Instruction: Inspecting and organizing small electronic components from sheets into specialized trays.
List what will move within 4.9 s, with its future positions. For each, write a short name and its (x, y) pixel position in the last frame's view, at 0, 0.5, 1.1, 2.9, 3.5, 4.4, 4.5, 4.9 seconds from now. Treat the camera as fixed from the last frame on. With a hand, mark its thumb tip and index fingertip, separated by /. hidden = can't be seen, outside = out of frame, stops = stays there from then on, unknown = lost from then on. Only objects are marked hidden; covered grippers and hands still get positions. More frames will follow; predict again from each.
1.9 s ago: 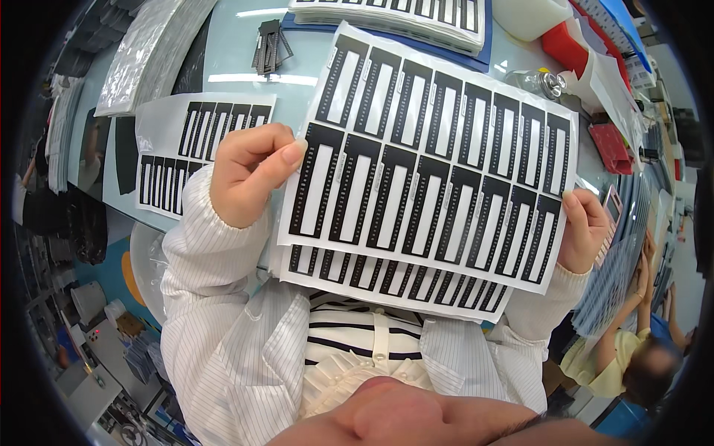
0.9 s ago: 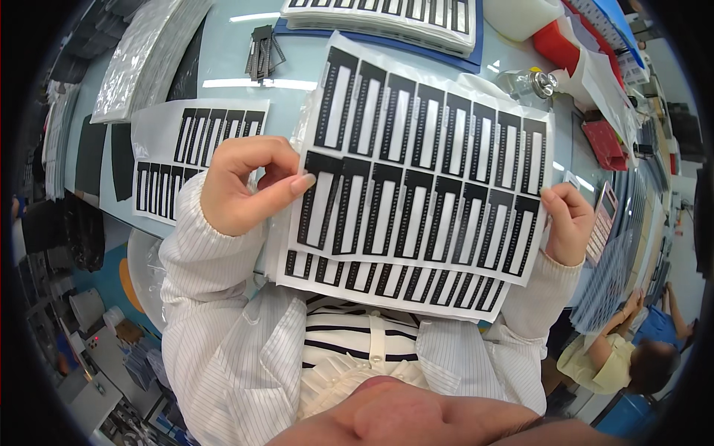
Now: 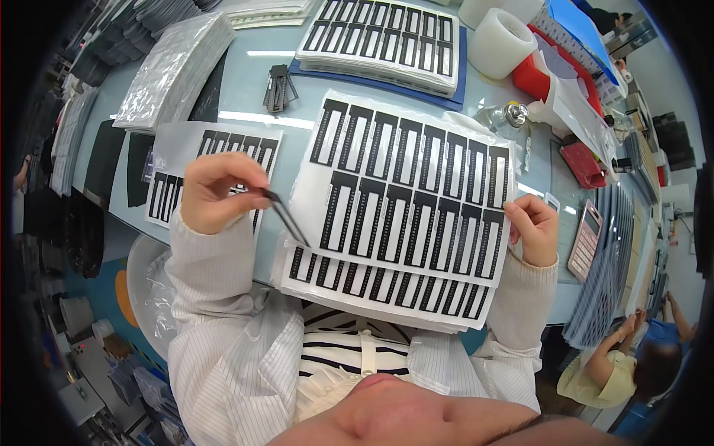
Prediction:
white sheet of black frame labels: (411, 190) (408, 187) (407, 187) (397, 198) (392, 212) (397, 234) (399, 234) (376, 256)
black frame label: (287, 219) (272, 85) (280, 86) stops
left hand: (261, 198)/(261, 177) (260, 74)/(260, 60) (309, 144)/(294, 157) (287, 142)/(280, 164) (281, 168)/(268, 186) (292, 195)/(275, 201) (296, 196)/(278, 201) (221, 150)/(227, 167)
right hand: (508, 204)/(509, 214) (506, 204)/(507, 212) (505, 203)/(506, 209) (516, 212)/(512, 220) (518, 227)/(518, 235) (516, 265)/(526, 266) (516, 265)/(525, 266) (524, 245)/(531, 248)

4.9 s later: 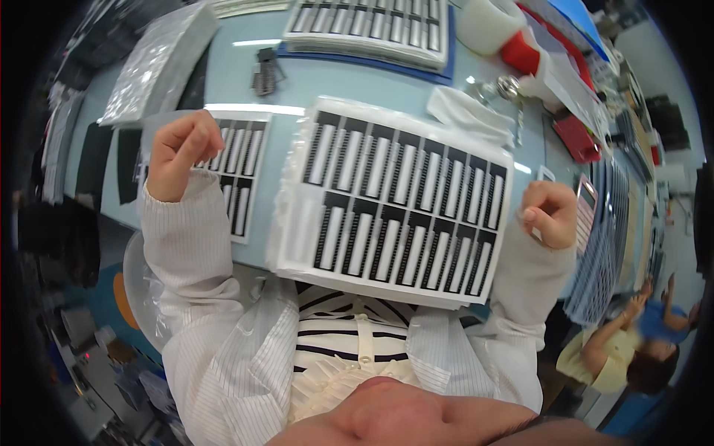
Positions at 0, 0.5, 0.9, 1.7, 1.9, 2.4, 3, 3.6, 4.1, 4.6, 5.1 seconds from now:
partly empty sheet of black frame labels: (232, 173) (213, 166) (217, 163) (209, 177) (203, 187) (198, 187) (198, 184) (206, 182) stops
black frame label: (197, 137) (197, 137) (197, 137) (213, 148) (207, 159) (194, 154) (196, 136) (300, 220) (302, 222) stops
left hand: (207, 133)/(214, 151) (152, 173)/(136, 161) (166, 152)/(166, 153) (190, 242)/(190, 208) (185, 217)/(186, 197) (159, 238)/(169, 204) (156, 234)/(167, 203) (154, 224)/(167, 196) (155, 225)/(166, 199) (155, 226)/(165, 200) (140, 236)/(145, 200)
right hand: (522, 216)/(529, 220) (383, 224)/(395, 201) (223, 159)/(220, 129) (228, 170)/(230, 125) (217, 175)/(222, 131) (198, 189)/(198, 126) (190, 171)/(202, 105) (324, 253)/(311, 153) (318, 262)/(324, 159) unknown

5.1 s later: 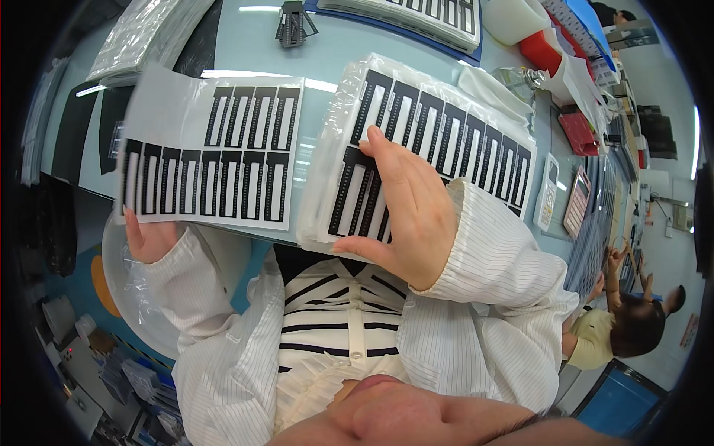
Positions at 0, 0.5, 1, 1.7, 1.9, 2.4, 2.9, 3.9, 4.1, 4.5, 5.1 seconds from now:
white sheet of black frame labels: (442, 169) (442, 169) (436, 179) (431, 168) (432, 158) (436, 103) outside stops
black frame label: (351, 192) outside stops
clear plastic film: hidden hidden hidden hidden hidden (427, 173) (427, 173) (427, 173) (427, 173) (403, 175) (404, 174)
left hand: (122, 212)/(129, 167) (182, 184)/(186, 179) (329, 137)/(312, 141) (302, 125)/(280, 144) (309, 115)/(288, 136) (311, 40)/(296, 59) outside (349, 81)/(361, 41) (345, 97)/(355, 52) (331, 101)/(339, 56) (332, 47)/(322, 47)
right hand: (350, 244)/(379, 131) (485, 201)/(511, 141) (522, 212)/(524, 214) (508, 193)/(520, 165) (518, 182)/(515, 154) (529, 135)/(526, 146) outside/(470, 4) (479, 88)/(476, 67) (426, 98)/(412, 73) (365, 71)/(357, 57) (357, 71)/(358, 71)

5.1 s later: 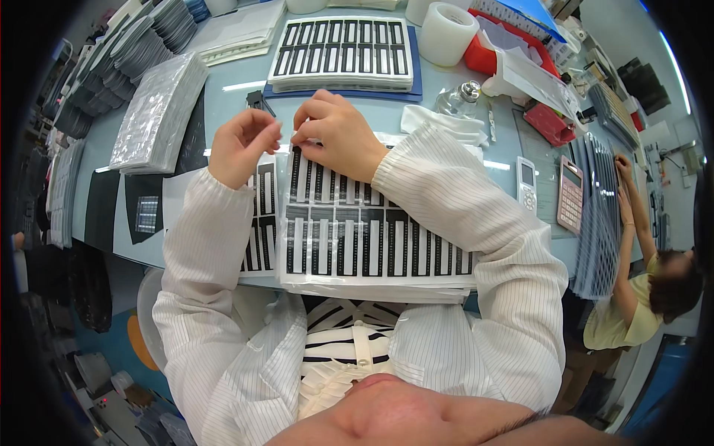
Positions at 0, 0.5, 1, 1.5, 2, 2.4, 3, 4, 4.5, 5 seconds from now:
clear plastic film: (363, 215) (359, 221) (363, 215) (386, 214) (541, 303) (590, 273) (190, 309) hidden hidden hidden
left hand: (283, 131)/(278, 132) (306, 134)/(300, 151) (303, 144)/(296, 138) (315, 208)/(333, 169) (313, 211)/(331, 167) (314, 223)/(323, 138) (112, 282)/(103, 250) (286, 174)/(275, 185) (293, 173)/(278, 191) (284, 171)/(273, 190)
right hand: (306, 144)/(306, 144) (335, 178)/(337, 175) (387, 230)/(382, 224) (399, 233)/(394, 230) (614, 304)/(607, 311) (662, 260)/(669, 229) (419, 181)/(419, 115) (473, 208)/(479, 202) (475, 206)/(479, 203) (472, 190)/(475, 169)

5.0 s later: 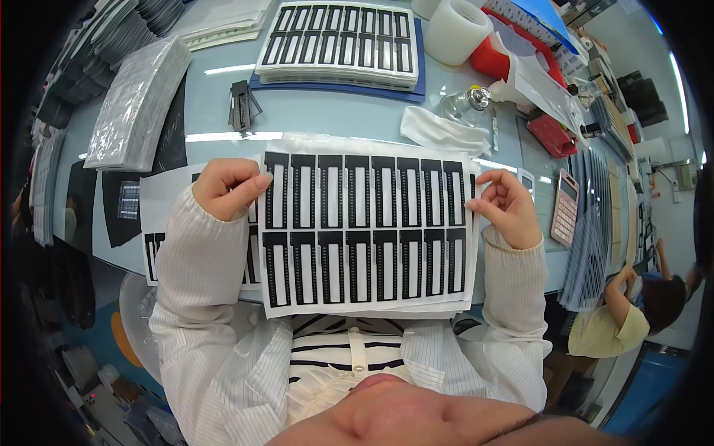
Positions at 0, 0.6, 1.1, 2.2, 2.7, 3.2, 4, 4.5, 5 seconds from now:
white sheet of black frame labels: (368, 229) (369, 218) (378, 216) (371, 220) stops
left hand: (268, 179)/(255, 199) (258, 163)/(265, 172) (251, 170)/(251, 186) (246, 176)/(244, 191) (247, 177)/(245, 192) (247, 178)/(245, 191) stops
right hand: (472, 205)/(477, 182) (479, 176)/(475, 162) (494, 198)/(490, 201) (500, 194)/(491, 192) stops

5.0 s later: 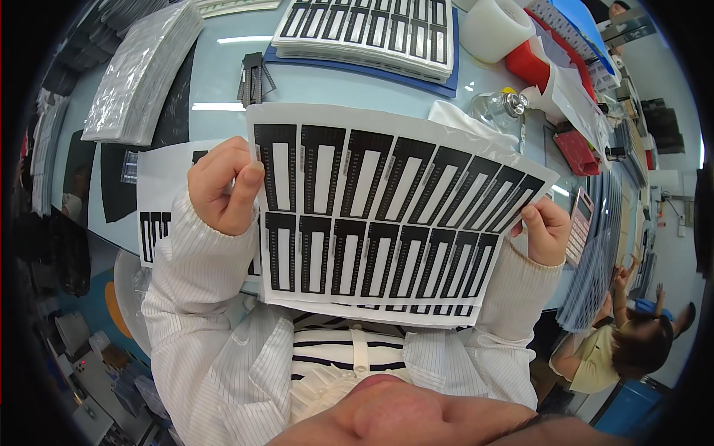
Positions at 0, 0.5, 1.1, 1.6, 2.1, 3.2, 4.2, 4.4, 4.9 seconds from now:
left hand: (259, 166)/(257, 175) (256, 167)/(254, 178) (250, 168)/(247, 179) (250, 165)/(248, 179) (249, 165)/(249, 179) (250, 165)/(248, 178) (243, 164)/(249, 172) stops

